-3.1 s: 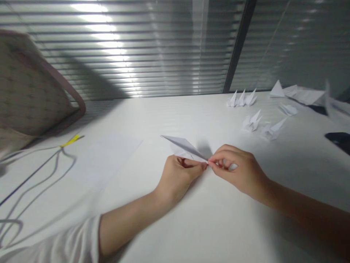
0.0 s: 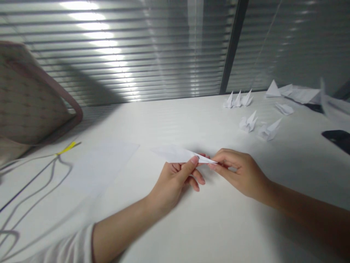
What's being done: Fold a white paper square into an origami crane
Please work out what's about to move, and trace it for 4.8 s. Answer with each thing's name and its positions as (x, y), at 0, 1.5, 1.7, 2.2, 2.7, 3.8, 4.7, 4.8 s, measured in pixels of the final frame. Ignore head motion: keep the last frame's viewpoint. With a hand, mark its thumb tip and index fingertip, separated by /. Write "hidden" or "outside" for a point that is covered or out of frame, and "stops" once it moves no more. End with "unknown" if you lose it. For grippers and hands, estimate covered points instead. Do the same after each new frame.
white origami paper being folded: (182, 155) (180, 157) (181, 159) (185, 156) (199, 156) (200, 179) (204, 189) (206, 189)
left hand: (202, 159)/(203, 183) (204, 163)/(213, 171) (205, 164)/(214, 173) (204, 163)/(211, 168) (204, 167)/(206, 183) (207, 179)/(212, 172) (205, 182)/(207, 177) (205, 182)/(208, 180)
right hand: (212, 166)/(211, 170) (215, 169)/(216, 178) (216, 169)/(218, 179) (214, 167)/(218, 180) (207, 168)/(209, 171) (213, 179)/(200, 163) (214, 181)/(205, 172) (215, 180)/(206, 172)

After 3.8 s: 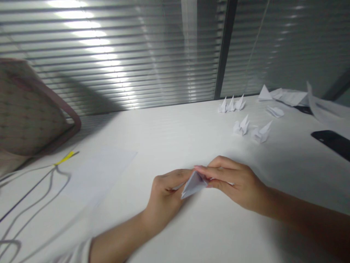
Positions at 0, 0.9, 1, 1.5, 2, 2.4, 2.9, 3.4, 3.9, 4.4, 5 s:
white origami paper being folded: (195, 183) (199, 194) (201, 193) (192, 164) (200, 169) (193, 167) (195, 166) (193, 165) (192, 165) (203, 173) (201, 159)
left hand: (202, 184)/(206, 176) (200, 186)/(202, 181) (200, 187)/(202, 184) (198, 176)/(195, 167) (210, 175)/(203, 174) (204, 174)/(198, 173) (205, 172)/(189, 179) (202, 170)/(193, 175) (202, 170)/(194, 174) (210, 175)/(199, 176) (194, 162)/(199, 164)
right hand: (207, 184)/(194, 168) (208, 185)/(199, 176) (209, 184)/(200, 176) (203, 172)/(202, 171) (202, 167)/(205, 167) (199, 178)/(205, 179) (200, 176)/(211, 182) (202, 183)/(210, 190) (203, 186)/(208, 193) (204, 168)/(211, 174) (205, 175)/(205, 155)

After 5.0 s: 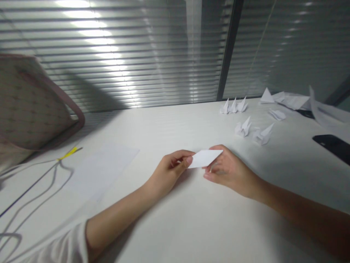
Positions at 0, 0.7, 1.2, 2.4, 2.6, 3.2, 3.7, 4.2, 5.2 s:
white origami paper being folded: (203, 159) (201, 186) (202, 187) (201, 182) (202, 181) (202, 179) (203, 178) (203, 177) (199, 162)
left hand: (196, 160)/(201, 163) (191, 193)/(202, 181) (192, 195)/(203, 180) (194, 176)/(197, 182) (194, 173)/(195, 181) (193, 175)/(193, 169) (196, 193)/(205, 180) (188, 199)/(205, 182) (193, 199)/(204, 173)
right hand: (206, 174)/(207, 155) (212, 189)/(198, 191) (213, 189)/(202, 190) (202, 174)/(207, 179) (202, 173)/(206, 176) (204, 171)/(208, 166) (205, 170)/(206, 167) (205, 171)/(204, 170) (204, 168)/(203, 165)

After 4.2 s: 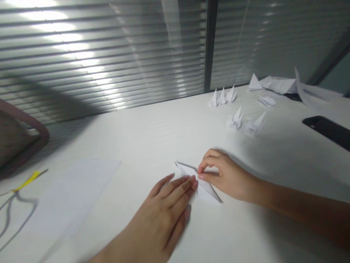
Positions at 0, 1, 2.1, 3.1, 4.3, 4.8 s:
white origami paper being folded: (199, 183) (192, 169) (198, 190) (190, 167) (190, 164) (189, 161)
left hand: (184, 213)/(201, 189) (190, 213)/(199, 181) (183, 195)/(197, 184) (188, 176)/(189, 185) (187, 177)/(192, 173) (182, 197)/(197, 180)
right hand: (201, 175)/(199, 176) (199, 175)/(197, 172) (204, 186)/(195, 190) (195, 175)/(202, 177) (198, 171)/(200, 165) (200, 175)/(187, 176)

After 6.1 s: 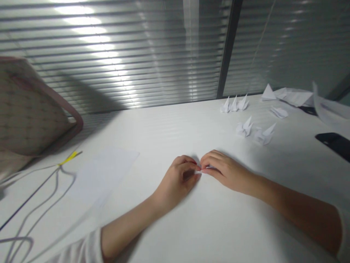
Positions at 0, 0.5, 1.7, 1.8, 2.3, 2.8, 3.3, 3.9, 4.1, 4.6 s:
white origami paper being folded: (201, 170) (201, 172) (201, 158) (200, 158) (199, 160) (201, 164) (201, 163) (201, 162) (201, 161) (201, 169)
left hand: (198, 173)/(203, 173) (203, 175)/(203, 170) (202, 167)/(198, 166) (205, 170)/(198, 167) (205, 171)/(200, 173) (208, 175)/(202, 178) (208, 175)/(202, 174) (201, 169)/(191, 168) (200, 170)/(198, 171) (198, 171)/(200, 176)
right hand: (203, 169)/(203, 173) (203, 168)/(203, 170) (198, 175)/(205, 169) (201, 170)/(206, 169) (203, 168)/(203, 167) (202, 168)/(206, 168) (201, 171)/(202, 164) (207, 164)/(207, 171) (209, 168)/(203, 174) (204, 181)/(202, 176)

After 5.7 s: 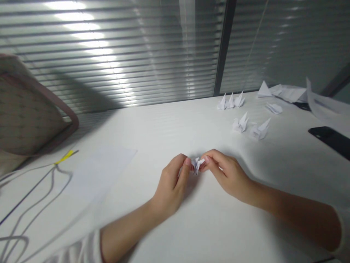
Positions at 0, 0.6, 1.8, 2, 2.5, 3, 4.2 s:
white origami paper being folded: (197, 164) (200, 166) (196, 154) (196, 152) (195, 150) stops
left hand: (190, 161)/(193, 173) (196, 167)/(197, 174) (186, 152)/(190, 165) (186, 151)/(189, 164) (186, 150)/(187, 162) (186, 150)/(188, 161) (194, 158)/(196, 166)
right hand: (205, 161)/(203, 167) (202, 165)/(205, 167) (206, 149)/(205, 160) (206, 149)/(204, 158) (207, 147)/(206, 157) (208, 147)/(207, 156) (213, 156)/(205, 150)

